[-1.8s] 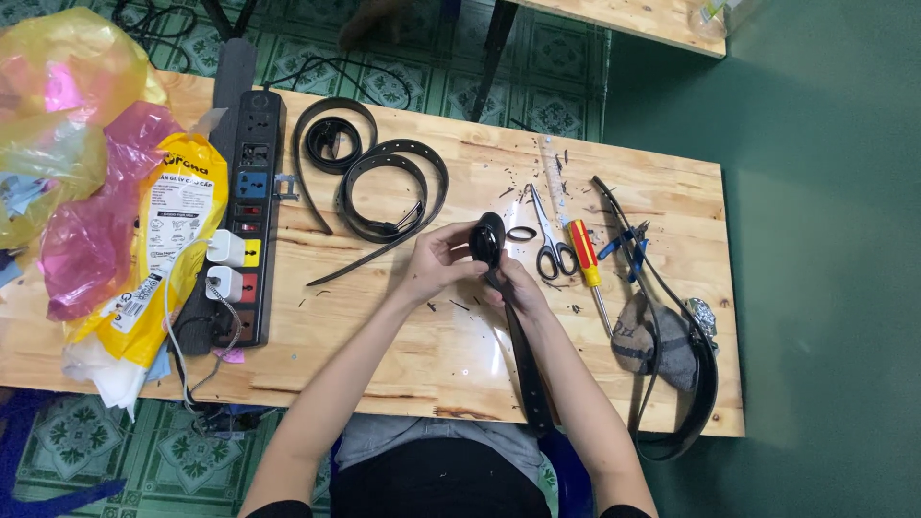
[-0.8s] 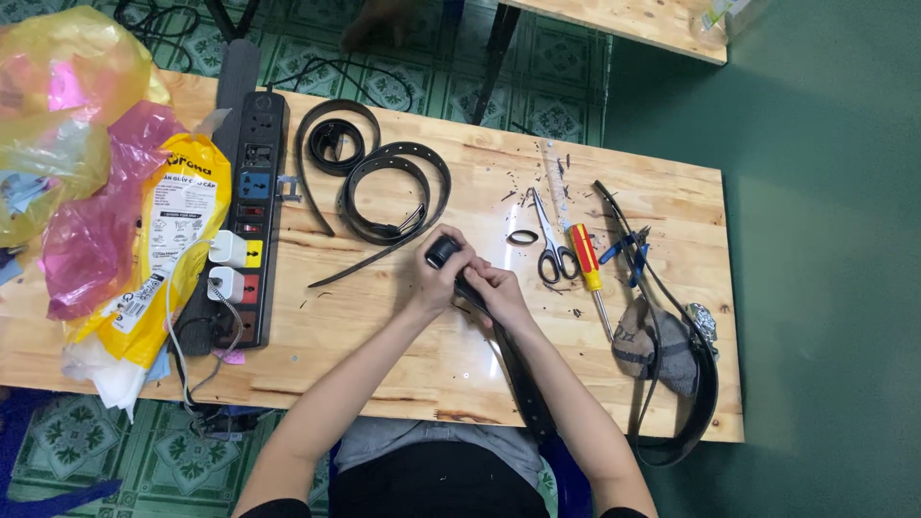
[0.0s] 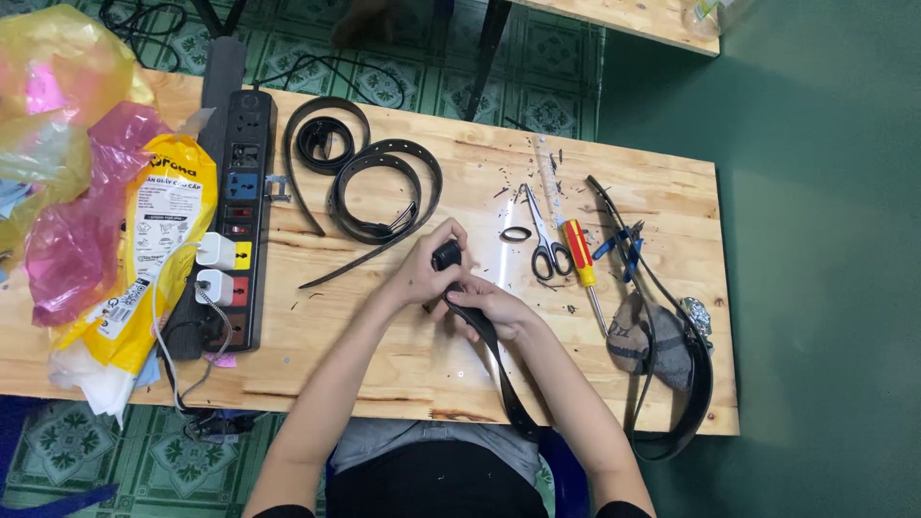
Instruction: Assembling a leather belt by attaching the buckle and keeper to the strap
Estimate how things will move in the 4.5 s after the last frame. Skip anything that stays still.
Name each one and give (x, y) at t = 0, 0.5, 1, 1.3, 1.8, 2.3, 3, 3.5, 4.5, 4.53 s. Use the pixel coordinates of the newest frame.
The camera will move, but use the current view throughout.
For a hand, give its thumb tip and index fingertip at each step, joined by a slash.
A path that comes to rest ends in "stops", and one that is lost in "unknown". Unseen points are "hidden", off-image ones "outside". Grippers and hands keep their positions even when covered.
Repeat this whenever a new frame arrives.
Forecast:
black leather belt: (450, 265) (472, 304) (483, 290) (490, 287) (480, 287) (482, 284) (468, 273) (476, 266) (475, 300) (475, 301)
left hand: (464, 271)/(464, 249) (470, 304)/(484, 268) (469, 309)/(482, 260) (470, 295)/(485, 258) (463, 288)/(480, 264) (467, 283)/(479, 264) (453, 275)/(462, 221) (467, 276)/(473, 253) (455, 302)/(481, 280) (455, 306)/(482, 285)
right hand: (449, 298)/(442, 290) (467, 270)/(446, 298) (506, 271)/(454, 281) (522, 281)/(460, 278) (498, 287)/(452, 269) (498, 274)/(452, 277) (473, 284)/(460, 284) (485, 283)/(471, 288) (499, 275)/(448, 310) (499, 282)/(449, 310)

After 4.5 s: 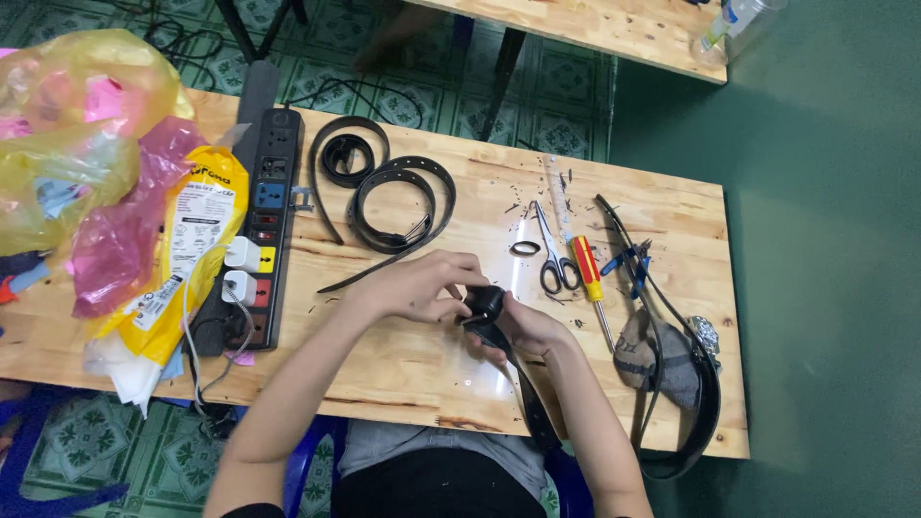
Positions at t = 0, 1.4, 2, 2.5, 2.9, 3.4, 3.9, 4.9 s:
black leather belt: (485, 308) (504, 269) (495, 267) (491, 261) (492, 315) (490, 313) (507, 274) (499, 269)
left hand: (466, 310)/(492, 291) (494, 279)/(502, 243) (488, 272)/(491, 254) (484, 259)/(494, 247) (476, 317)/(492, 298) (470, 312)/(484, 294) (497, 285)/(507, 242) (492, 277)/(495, 256)
right hand: (508, 290)/(460, 317) (515, 294)/(490, 290) (505, 292)/(492, 306) (493, 293)/(475, 291) (515, 293)/(472, 323) (495, 310)/(491, 326) (521, 295)/(505, 300) (512, 292)/(493, 300)

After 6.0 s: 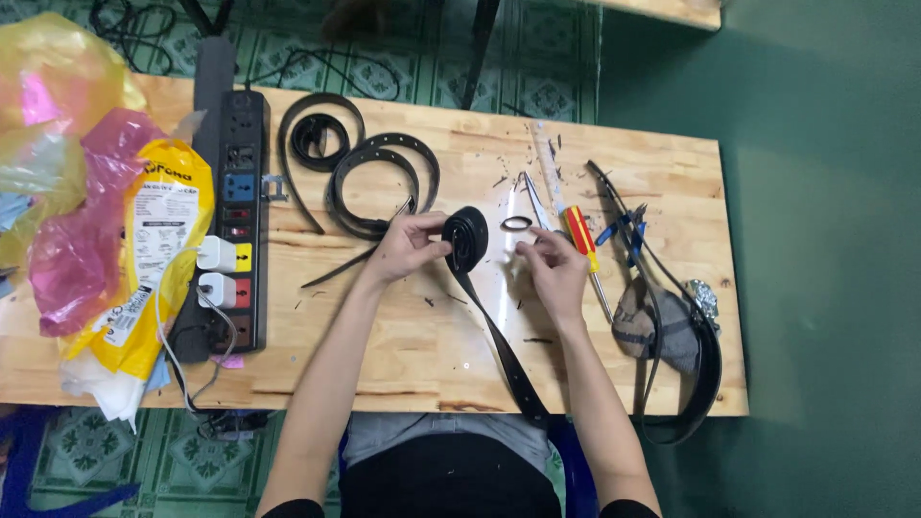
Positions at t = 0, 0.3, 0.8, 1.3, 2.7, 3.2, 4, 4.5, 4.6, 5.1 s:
black leather belt: (465, 243) (465, 244) (465, 242) (472, 262) (496, 254) (493, 258) (484, 263) stops
left hand: (457, 244)/(465, 225) (457, 245)/(466, 225) (452, 239)/(467, 220) (460, 254)/(480, 237) (484, 261)/(488, 249) (481, 263)/(488, 242) (464, 237)/(474, 226) (461, 244)/(471, 229) stops
right hand: (522, 243)/(525, 233) (471, 285)/(459, 293) (472, 293)/(453, 296) (526, 248)/(449, 293) (521, 261)/(479, 270) (526, 262)/(479, 281) (513, 259)/(471, 277) (509, 272)/(469, 282) stops

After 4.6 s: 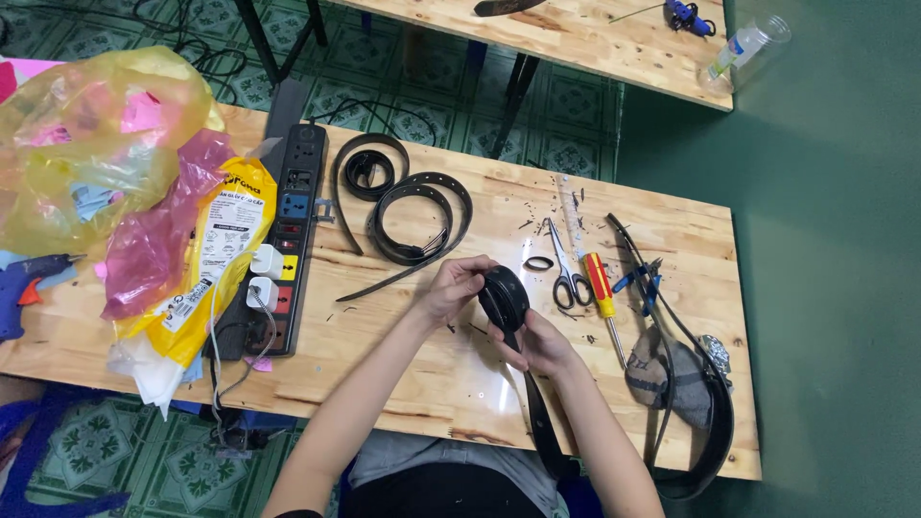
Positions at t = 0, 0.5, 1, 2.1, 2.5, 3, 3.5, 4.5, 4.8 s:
black leather belt: (504, 301) (507, 299) (507, 298) (509, 295) (501, 295) (486, 383) (507, 456) (510, 268) (507, 272)
left hand: (489, 277)/(497, 265) (492, 277)/(502, 263) (493, 279)/(503, 261) (499, 311)/(509, 289) (493, 306)/(505, 282) (457, 392)/(476, 360) (430, 418)/(462, 407) (498, 276)/(505, 261) (498, 282)/(500, 269)
right hand: (528, 308)/(489, 314) (529, 310)/(495, 315) (527, 308)/(495, 315) (530, 312)/(494, 308) (521, 307)/(481, 318) (521, 383)/(451, 402) (487, 442)/(490, 462) (531, 290)/(500, 320) (522, 300)/(488, 300)

